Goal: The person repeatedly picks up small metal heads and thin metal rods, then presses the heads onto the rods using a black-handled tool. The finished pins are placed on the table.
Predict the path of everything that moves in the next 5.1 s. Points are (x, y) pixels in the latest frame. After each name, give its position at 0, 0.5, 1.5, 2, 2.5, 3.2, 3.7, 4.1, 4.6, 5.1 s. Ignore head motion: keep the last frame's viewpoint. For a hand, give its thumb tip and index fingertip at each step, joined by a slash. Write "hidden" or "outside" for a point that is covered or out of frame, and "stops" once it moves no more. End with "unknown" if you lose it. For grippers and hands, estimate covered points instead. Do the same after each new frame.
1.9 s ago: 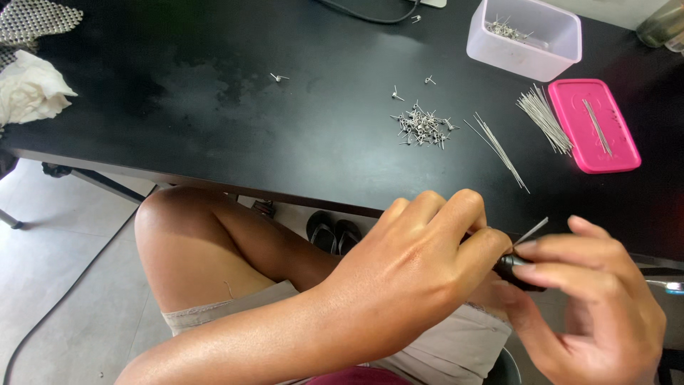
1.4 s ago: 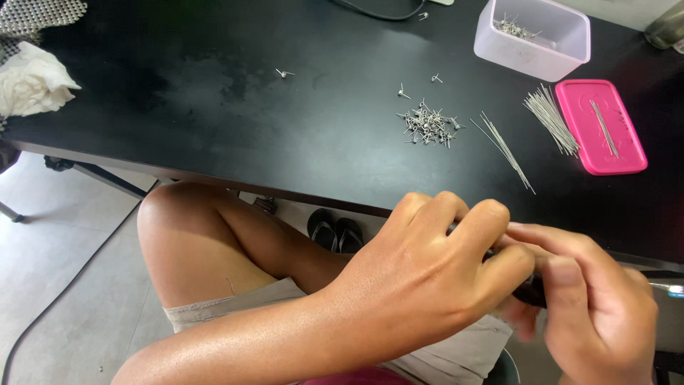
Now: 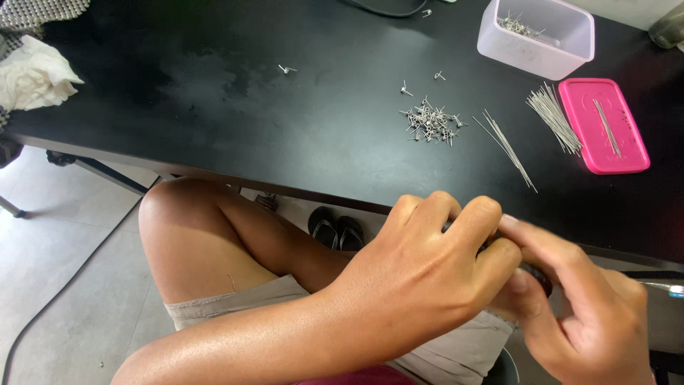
black-handled tool with metal shaft: (481, 247) (467, 235) (473, 245) hidden hidden (462, 229) (428, 131) (472, 133) (463, 130) (489, 221)
black rounded tool cap: (538, 278) (514, 265) (527, 280) (519, 274) (526, 268) (588, 201) (539, 169) (562, 224) (557, 244) (551, 273)
thin metal rod: hidden hidden hidden hidden hidden hidden hidden (493, 184) (548, 182) (540, 223)
left hand: (473, 231)/(471, 265) (463, 242)/(465, 254) (508, 253)/(475, 255) (492, 235)/(466, 258) (524, 260)/(522, 214) (465, 221)/(458, 197) (447, 134)/(405, 94) (483, 155)/(472, 166) (449, 132)/(444, 134) (478, 204)/(473, 206)
right hand: (515, 269)/(513, 223) (505, 280)/(521, 268) (587, 274)/(515, 212) (546, 241)/(531, 195) (553, 230)/(505, 214) (587, 210)/(609, 180) (520, 150)/(527, 161) (515, 192)/(517, 209) (596, 203)/(593, 216) (594, 225)/(576, 242)

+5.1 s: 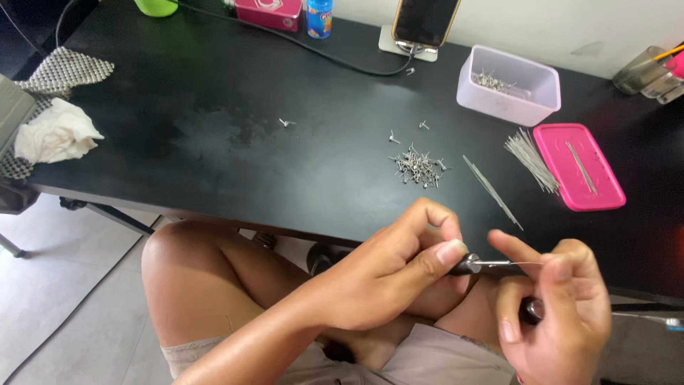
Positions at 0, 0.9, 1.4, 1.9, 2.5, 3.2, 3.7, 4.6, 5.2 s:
black-handled tool with metal shaft: (466, 264) (482, 317) (491, 301) (469, 290) (460, 285) (460, 272) (458, 272) (454, 272) (463, 284)
black rounded tool cap: (531, 311) (541, 362) (545, 329) (549, 299) (507, 297) (509, 292) (504, 303) (504, 301) (503, 317)
thin metal rod: (518, 263) (518, 323) (493, 313) (502, 262) hidden hidden hidden (501, 281) hidden
left hand: (455, 249)/(452, 250) (470, 300)/(471, 297) (481, 300)/(513, 299) (484, 309)/(495, 284) (469, 290)/(470, 293) (476, 276)/(468, 283) (516, 324)/(455, 293) (450, 272)/(456, 283) (513, 319)/(466, 287)
right hand: (564, 265)/(552, 281) (565, 335)/(560, 350) (542, 300)/(544, 319) (555, 307)/(563, 280) (519, 287)/(514, 306) (509, 301)/(521, 291) (526, 279)/(528, 239) (500, 307)/(504, 272) (520, 299)/(493, 262)

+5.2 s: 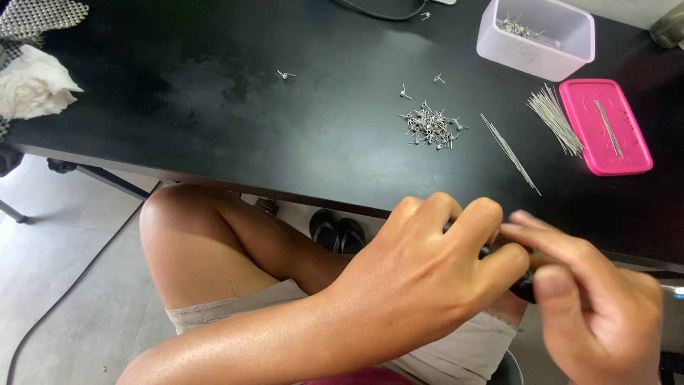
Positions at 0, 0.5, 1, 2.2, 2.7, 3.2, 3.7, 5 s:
black-handled tool with metal shaft: (484, 252) (475, 244) hidden (479, 249) (472, 246) (465, 244) hidden (516, 281)
black rounded tool cap: (525, 287) (528, 275) (525, 283) (526, 284) (547, 282) (588, 235) (546, 171) (564, 313)
left hand: (540, 290)/(489, 255) (480, 245)/(485, 251) (545, 290)/(484, 259) (541, 280)/(486, 256) (532, 254)/(527, 253) (472, 265)/(468, 227) (437, 145)/(415, 92) (498, 258)/(499, 253)
right hand: (547, 269)/(516, 229) (546, 286)/(514, 224) (552, 246)/(530, 213) (550, 240)/(519, 229) (561, 229)/(473, 220) (608, 246)/(611, 225) (522, 155)/(526, 164) (615, 316)/(609, 296)

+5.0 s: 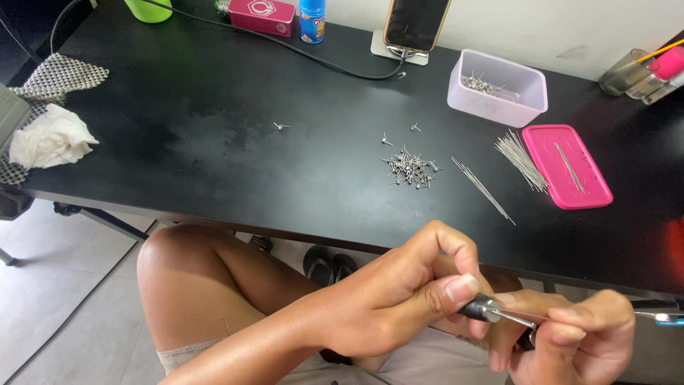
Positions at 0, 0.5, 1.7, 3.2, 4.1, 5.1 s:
black-handled tool with metal shaft: (479, 307) (473, 297) (464, 281) hidden (455, 269) (454, 272)
black rounded tool cap: (528, 337) (531, 348) (532, 291) (495, 287) (493, 299) (509, 298)
thin metal rod: (522, 313) (490, 319) (497, 251) (502, 250) hidden hidden
left hand: (461, 287)/(465, 283) (478, 313)/(479, 295) (478, 297)/(488, 276) (444, 270)/(462, 271) (463, 260)/(464, 266) (450, 257)/(449, 281)
right hand: (568, 337)/(563, 320) (563, 354)/(557, 345) (555, 292)/(546, 281) (499, 285)/(501, 278) (507, 282)/(485, 244) (489, 289)/(485, 251)

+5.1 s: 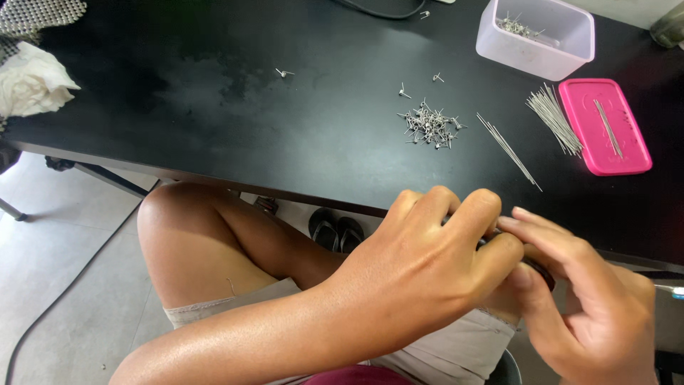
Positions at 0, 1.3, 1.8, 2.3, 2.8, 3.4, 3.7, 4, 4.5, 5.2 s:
black-handled tool with metal shaft: (481, 244) (476, 250) (472, 246) (468, 243) (445, 189) (426, 142) (419, 126) (428, 142) (462, 125) (510, 279)
black rounded tool cap: (539, 274) (518, 284) (510, 260) (500, 278) (521, 221) (540, 170) (538, 169) (532, 169) (565, 225) (565, 302)
thin metal rod: hidden hidden hidden hidden hidden hidden hidden hidden (498, 181) (559, 280)
left hand: (477, 226)/(475, 254) (487, 233)/(477, 260) (441, 231)/(470, 235) (464, 225)/(462, 257) (531, 287)/(543, 249) (435, 162)/(414, 115) (437, 136)/(408, 111) (444, 155)/(424, 138) (478, 161)/(470, 164) (495, 253)/(491, 250)
right hand: (517, 263)/(514, 220) (535, 252)/(477, 219) (503, 273)/(530, 241) (513, 264)/(503, 226) (555, 264)/(526, 219) (508, 160)/(527, 147) (524, 152)/(529, 159) (515, 153)/(522, 164) (527, 195)/(526, 208) (616, 295)/(596, 290)

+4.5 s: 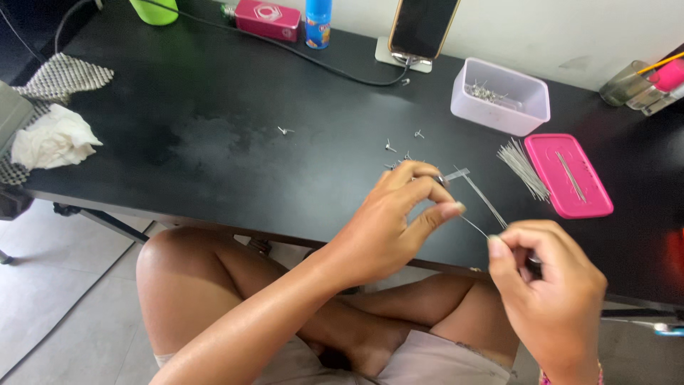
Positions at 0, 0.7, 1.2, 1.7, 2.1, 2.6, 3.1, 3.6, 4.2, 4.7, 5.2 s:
black-handled tool with metal shaft: (439, 181) (481, 314) (482, 319) (481, 283) (466, 285) (473, 291) (451, 273) (456, 274) (463, 276) (456, 277) hidden
black rounded tool cap: (533, 265) (534, 335) (532, 352) (536, 316) (539, 293) (515, 298) (511, 311) (505, 296) (504, 307) stops
thin metal rod: (474, 227) (523, 315) (514, 327) (489, 302) (495, 254) (482, 245) (497, 255) (510, 264) hidden hidden hidden
left hand: (453, 211)/(449, 212) (466, 291)/(466, 289) (469, 298)/(466, 296) (480, 288)/(507, 283) (483, 301)/(490, 281) (481, 308)/(494, 287) (490, 280)/(469, 302) (457, 270)/(461, 283) (521, 307)/(464, 281) (466, 270)/(458, 285) (507, 304)/(466, 284)
right hand: (499, 238)/(500, 250) (573, 327)/(560, 323) (557, 360)/(529, 363) (530, 265)/(533, 296) (551, 299)/(551, 270) (502, 312)/(525, 278) (513, 282)/(501, 281) (504, 304)/(513, 288) (522, 267)/(491, 254) (528, 309)/(477, 264) (518, 269)/(499, 239)

